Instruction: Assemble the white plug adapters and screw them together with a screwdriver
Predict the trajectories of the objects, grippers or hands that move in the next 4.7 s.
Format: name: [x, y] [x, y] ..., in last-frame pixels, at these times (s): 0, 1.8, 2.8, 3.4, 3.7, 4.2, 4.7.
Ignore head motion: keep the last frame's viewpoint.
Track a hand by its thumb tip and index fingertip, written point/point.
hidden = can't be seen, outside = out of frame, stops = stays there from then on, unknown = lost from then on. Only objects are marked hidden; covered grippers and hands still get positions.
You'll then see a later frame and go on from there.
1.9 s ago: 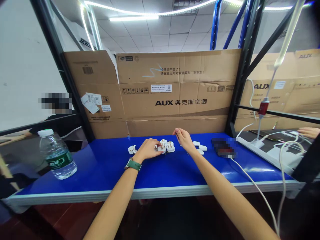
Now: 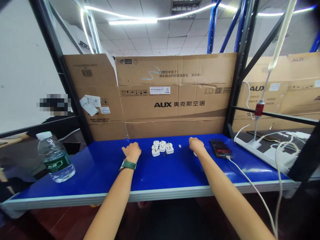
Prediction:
white plug base with pins: hidden hidden [161, 146] [158, 147] [159, 147] [162, 147] [163, 158]
white plug cover: hidden [175, 138] [170, 139] [165, 145] [165, 146] [164, 147] [163, 161]
left hand: [138, 149]/[138, 149] [151, 150]/[145, 146] [162, 149]/[163, 143] [165, 152]/[165, 140] [165, 152]/[165, 141] [164, 147]/[163, 144] [165, 156]/[159, 159]
right hand: [190, 146]/[189, 142] [174, 132]/[173, 137] [172, 137]/[169, 139] [164, 152]/[165, 144] [163, 152]/[165, 145] [164, 153]/[162, 149] [165, 156]/[165, 156]

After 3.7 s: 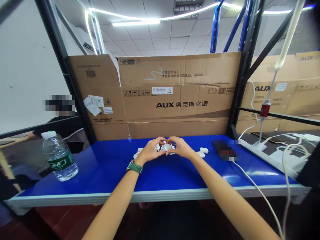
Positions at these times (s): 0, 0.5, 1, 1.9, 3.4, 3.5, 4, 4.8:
small screwdriver: hidden hidden hidden hidden hidden hidden [169, 152] [175, 149]
white plug base with pins: [161, 147] [164, 147] [165, 159] [164, 165] [165, 161] stops
white plug cover: [167, 147] [166, 147] [165, 162] [164, 168] [166, 164] stops
left hand: [168, 153]/[167, 141] [166, 147]/[165, 144] [167, 157]/[161, 160] [162, 173]/[168, 163] [166, 168]/[167, 160] stops
right hand: [165, 153]/[167, 145] [166, 154]/[164, 149] [167, 156]/[167, 156] [170, 150]/[169, 150] [170, 161]/[165, 159] [170, 161]/[165, 160] [167, 157]/[164, 155] [169, 161]/[167, 160]

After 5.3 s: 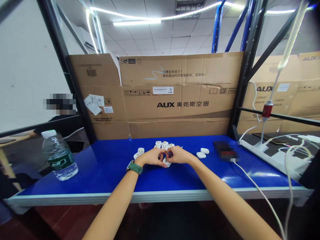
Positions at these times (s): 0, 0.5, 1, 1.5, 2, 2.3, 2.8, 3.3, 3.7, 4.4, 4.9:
small screwdriver: [179, 147] [179, 148] [179, 148] [176, 150] [172, 152] [172, 155] [171, 155] [171, 153] stops
left hand: [166, 169]/[166, 159] [167, 169]/[166, 160] [167, 169]/[166, 160] [167, 169]/[166, 160] [170, 172]/[171, 161] stops
right hand: [169, 161]/[168, 160] [168, 162]/[168, 161] [168, 160]/[168, 160] [166, 157]/[169, 157] [174, 137]/[178, 143] [171, 139]/[177, 145] [169, 140]/[173, 146] [169, 144]/[164, 142] [168, 146]/[165, 142] [169, 145]/[162, 139] [167, 146]/[163, 138]

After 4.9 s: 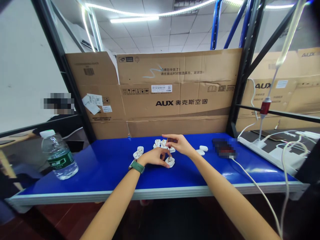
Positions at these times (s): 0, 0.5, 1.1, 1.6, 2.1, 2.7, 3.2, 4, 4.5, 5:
small screwdriver: [170, 151] [180, 137] hidden hidden hidden hidden [188, 155] hidden hidden hidden
white plug base with pins: [170, 161] [158, 138] [150, 146] stops
white plug cover: [170, 164] [158, 141] [151, 148] [150, 149] [150, 149] [150, 149] hidden hidden hidden hidden
white plug base with pins: [140, 149] hidden hidden [143, 147] [142, 141] [154, 139] [162, 144] [160, 146] [157, 147] [162, 144]
white plug cover: [201, 152] [201, 152] [198, 153] [182, 154] [179, 155] [170, 156] [171, 141] [166, 145] [163, 146] [165, 142]
left hand: [170, 169]/[171, 159] [160, 144]/[157, 138] [149, 146]/[148, 142] [143, 149]/[138, 148] [141, 141]/[140, 142] [154, 137]/[153, 141] [162, 144]/[162, 146] [163, 144]/[163, 146] [162, 141]/[161, 147] [166, 147]/[165, 142]
right hand: [166, 144]/[162, 136] [179, 134]/[177, 135] [187, 146]/[193, 145] [176, 145]/[179, 150] [177, 158]/[179, 153] [172, 163]/[170, 154] [175, 142]/[169, 144] [168, 150]/[165, 143] [166, 149]/[162, 143] [166, 145]/[164, 140]

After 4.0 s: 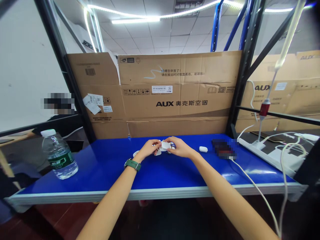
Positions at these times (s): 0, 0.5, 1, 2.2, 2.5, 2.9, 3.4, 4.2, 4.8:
white plug base with pins: [160, 147] [158, 147] [162, 145] [164, 146] [164, 145] [165, 146] [169, 156] [169, 159] [167, 160]
white plug cover: [166, 145] [164, 146] [165, 142] [165, 144] [165, 143] [165, 149] [170, 159] [169, 163] [167, 163]
left hand: [163, 144]/[163, 146] [162, 142]/[161, 148] [166, 148]/[165, 142] [165, 147]/[163, 144] [165, 146]/[162, 145] [165, 143]/[162, 147] [156, 141]/[157, 142] [168, 166]/[168, 159] [166, 168]/[165, 159]
right hand: [169, 150]/[165, 143] [166, 150]/[162, 144] [166, 145]/[164, 141] [167, 148]/[165, 148] [165, 148]/[164, 147] [168, 146]/[164, 146] [171, 156]/[171, 154] [173, 152]/[170, 153] [171, 154]/[168, 155]

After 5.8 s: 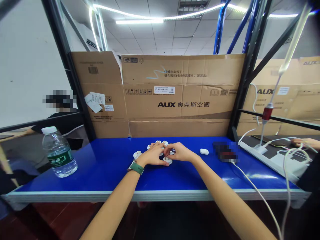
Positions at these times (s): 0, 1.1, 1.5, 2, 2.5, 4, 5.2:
right hand: [170, 157]/[165, 156] [168, 157]/[166, 155] [177, 133]/[179, 140] [172, 136]/[176, 144] [172, 136]/[176, 144] [168, 141]/[165, 137] [170, 142]/[165, 135]

